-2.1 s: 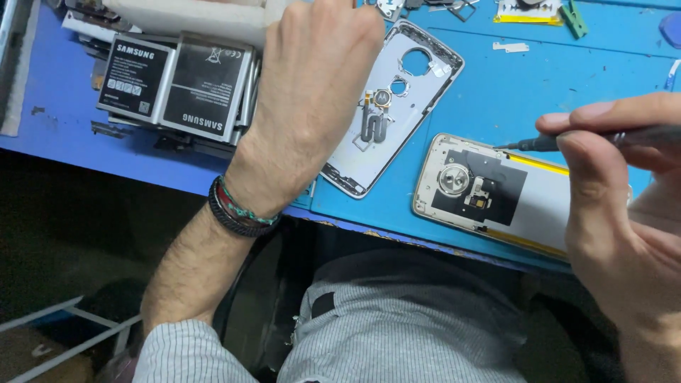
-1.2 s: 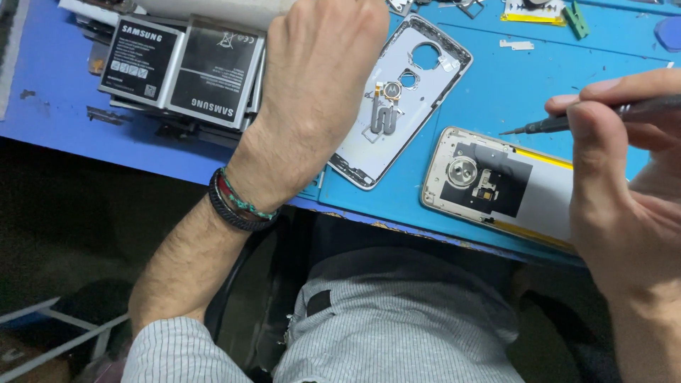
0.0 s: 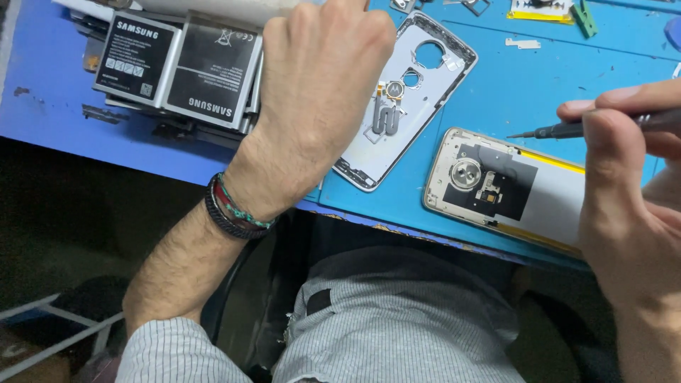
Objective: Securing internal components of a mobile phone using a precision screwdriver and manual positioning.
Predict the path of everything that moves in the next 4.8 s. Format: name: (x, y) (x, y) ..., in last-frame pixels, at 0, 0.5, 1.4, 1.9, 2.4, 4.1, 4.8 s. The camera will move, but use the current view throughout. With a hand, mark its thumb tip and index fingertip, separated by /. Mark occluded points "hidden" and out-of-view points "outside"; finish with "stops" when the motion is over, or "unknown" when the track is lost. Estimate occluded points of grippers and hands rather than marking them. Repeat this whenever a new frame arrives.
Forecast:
dark gray precision screwdriver: (624, 123) (622, 119) (570, 152) (552, 123) (552, 101) (535, 103) (524, 85)
left hand: (328, 51)/(349, 71) (294, 30)/(329, 48) (433, 126)/(428, 143) (425, 112)/(424, 136) (428, 116)/(431, 135) unknown
right hand: (602, 108)/(607, 99) (606, 103)/(607, 97) (597, 165)/(588, 154) (581, 140)/(586, 78) (540, 82)/(528, 95) (558, 84)/(605, 54) (521, 84)/(580, 19)

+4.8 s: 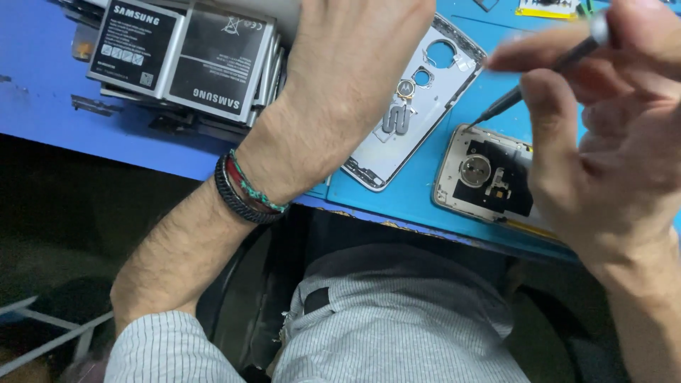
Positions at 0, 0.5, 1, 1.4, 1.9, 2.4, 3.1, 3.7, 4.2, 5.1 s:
dark gray precision screwdriver: (541, 78) (541, 79) (555, 83) (538, 92) (557, 84) (586, 131) (558, 157) (534, 193) (505, 201) (515, 186)
right hand: (535, 78)/(606, 10) (509, 82)/(602, 15) (516, 84)/(601, 20) (494, 88)/(593, 28) (517, 82)/(586, 41) (612, 134)/(604, 133) (570, 154)/(547, 115) (484, 174)/(484, 181) (470, 207)/(532, 173) (535, 182)/(505, 171)

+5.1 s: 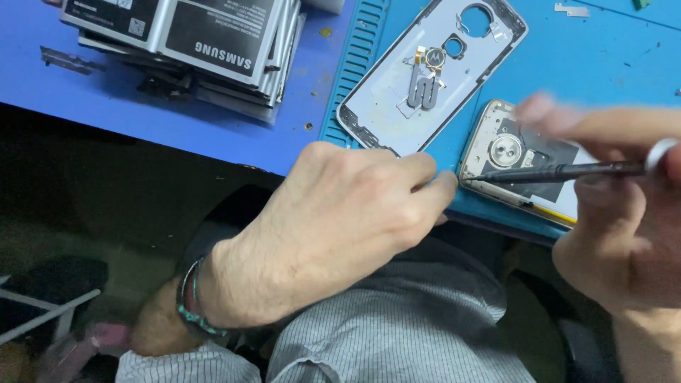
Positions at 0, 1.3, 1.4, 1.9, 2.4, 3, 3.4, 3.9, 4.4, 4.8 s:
dark gray precision screwdriver: (569, 172) (569, 189) (561, 168) (572, 178) (565, 170) (540, 189) (555, 186) (617, 183) outside (677, 183)
left hand: (402, 181)/(404, 207) (425, 230)/(476, 170) (421, 229)/(478, 172) (424, 230)/(477, 176) (424, 229)/(479, 170) (431, 231)/(474, 180) (427, 236)/(477, 172) (452, 270)/(486, 178) outside outside
right hand: (602, 168)/(553, 156) (496, 185)/(524, 173) (519, 171)/(532, 139) (492, 182)/(555, 164) (535, 167)/(551, 151) (480, 195)/(618, 181) (518, 192)/(677, 167) (590, 170)/(616, 173) outside outside/(663, 175)

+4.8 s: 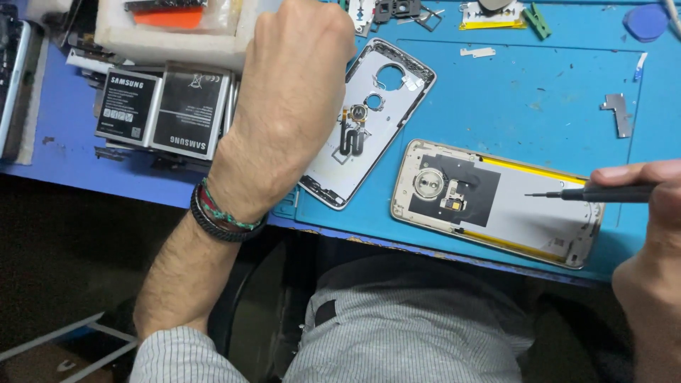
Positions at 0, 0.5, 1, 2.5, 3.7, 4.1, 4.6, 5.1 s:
dark gray precision screwdriver: (617, 194) (622, 194) (625, 168) hidden (458, 120) (455, 109) (493, 115) (479, 116)
left hand: (290, 55)/(316, 73) (295, 42)/(320, 53) (343, 104)/(320, 117) (389, 141)/(388, 162) (444, 206)/(405, 152) (400, 221)/(385, 167) (426, 262)/(388, 168) (426, 260)/(392, 179)
right hand: (663, 187)/(615, 185) (672, 185)/(639, 176) (669, 176)/(629, 152) unknown

